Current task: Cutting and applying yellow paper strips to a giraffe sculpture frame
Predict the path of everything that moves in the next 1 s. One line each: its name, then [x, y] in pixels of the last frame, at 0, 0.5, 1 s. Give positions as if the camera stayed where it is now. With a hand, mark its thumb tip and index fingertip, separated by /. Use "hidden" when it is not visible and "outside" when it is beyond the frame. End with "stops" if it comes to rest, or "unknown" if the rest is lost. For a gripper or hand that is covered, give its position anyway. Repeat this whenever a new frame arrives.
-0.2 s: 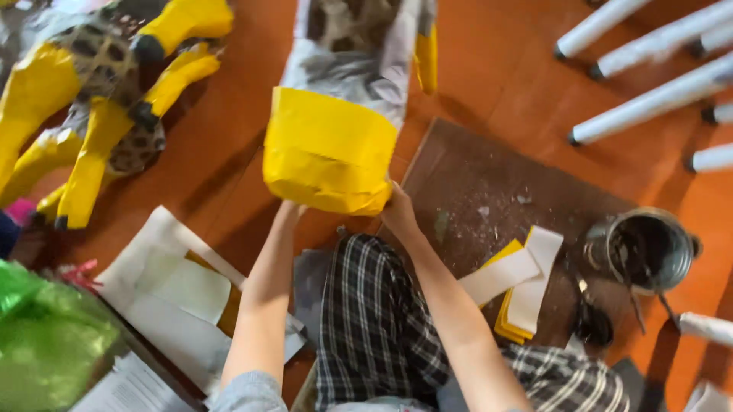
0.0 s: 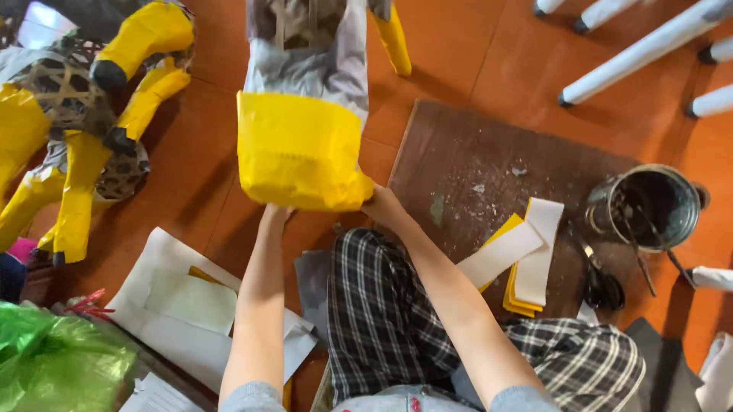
left hand: [387, 149]/[381, 137] [328, 159]/[310, 142] [312, 203]/[293, 190]
right hand: [353, 207]/[356, 185] [349, 208]/[352, 184] [464, 292]/[466, 287]

